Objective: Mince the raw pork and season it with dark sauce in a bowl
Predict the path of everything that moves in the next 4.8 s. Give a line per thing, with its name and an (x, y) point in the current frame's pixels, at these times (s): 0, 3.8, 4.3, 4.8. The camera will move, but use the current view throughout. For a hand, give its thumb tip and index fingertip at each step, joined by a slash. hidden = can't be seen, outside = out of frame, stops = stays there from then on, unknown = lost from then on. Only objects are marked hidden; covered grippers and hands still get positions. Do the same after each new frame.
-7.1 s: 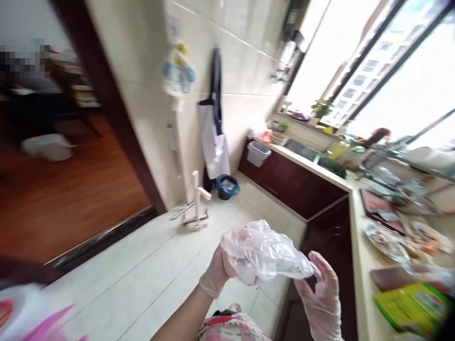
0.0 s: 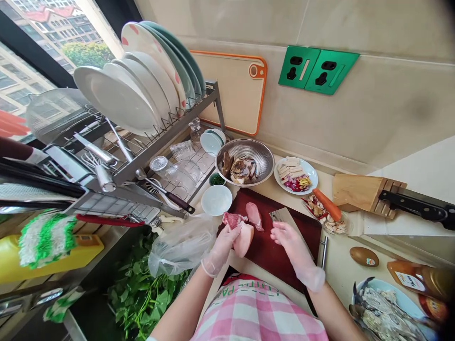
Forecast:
clear plastic bag: (183, 244) (204, 241) (212, 240) (195, 252)
large pork piece with skin: hidden (251, 245) (224, 250) (197, 254)
right hand: (276, 229)/(274, 227) (246, 232)/(241, 232) unknown

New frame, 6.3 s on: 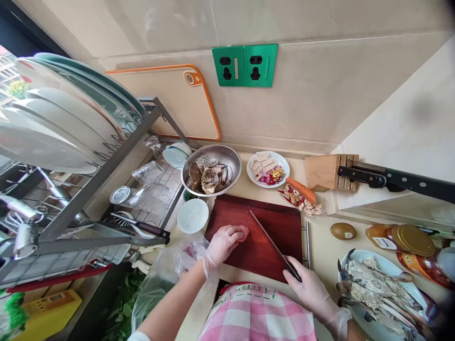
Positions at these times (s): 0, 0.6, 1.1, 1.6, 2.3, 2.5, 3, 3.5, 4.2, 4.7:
small lean pork piece: (240, 232) (231, 232) (229, 231) (230, 228) (232, 229) stops
steel cleaver with black handle: (272, 243) (261, 249) (253, 240) (249, 235) (252, 236) (251, 244) (254, 245) (254, 247) (246, 243) (246, 244)
right hand: (287, 269)/(282, 258) (287, 275)/(279, 263) (273, 255)/(271, 254) (267, 252)/(267, 251) (273, 256)/(273, 255) (272, 258)/(271, 258) (274, 261)/(274, 262) (273, 261)/(272, 261) stops

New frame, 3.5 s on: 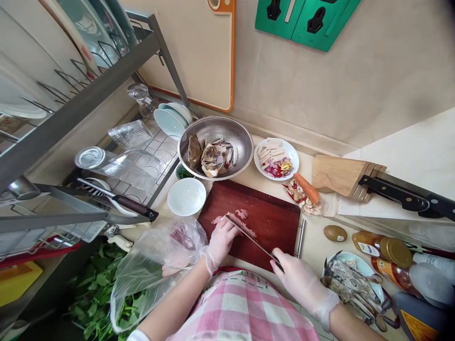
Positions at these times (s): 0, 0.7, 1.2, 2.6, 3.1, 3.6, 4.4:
steel cleaver with black handle: (253, 240) (245, 234) (246, 236) (246, 240) (234, 219) (246, 239) (255, 241)
left hand: (238, 229)/(244, 227) (233, 229)/(243, 222) (235, 229)/(243, 226) (232, 230)/(235, 233) (229, 229)/(233, 235) (232, 228)/(236, 233) (229, 231)/(232, 230)
right hand: (270, 255)/(269, 254) (264, 253)/(263, 252) (268, 255)/(267, 255) (268, 261)/(267, 263) (249, 240)/(249, 241) (266, 260)/(266, 263) (269, 260)/(270, 264)

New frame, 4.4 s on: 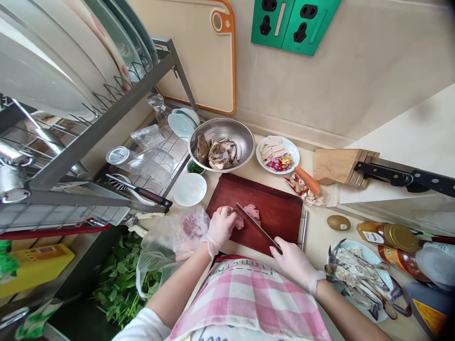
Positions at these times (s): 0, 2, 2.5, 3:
small lean pork piece: (245, 216) (255, 212) hidden hidden

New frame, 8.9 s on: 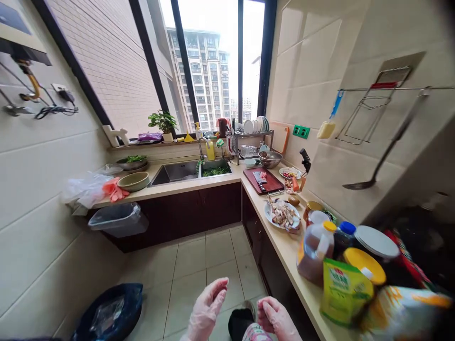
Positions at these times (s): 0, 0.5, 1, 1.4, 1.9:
right hand: (259, 297)/(260, 306) (248, 186)/(247, 188) (258, 184)/(260, 182) (257, 182)/(256, 181) (256, 185)/(258, 188)

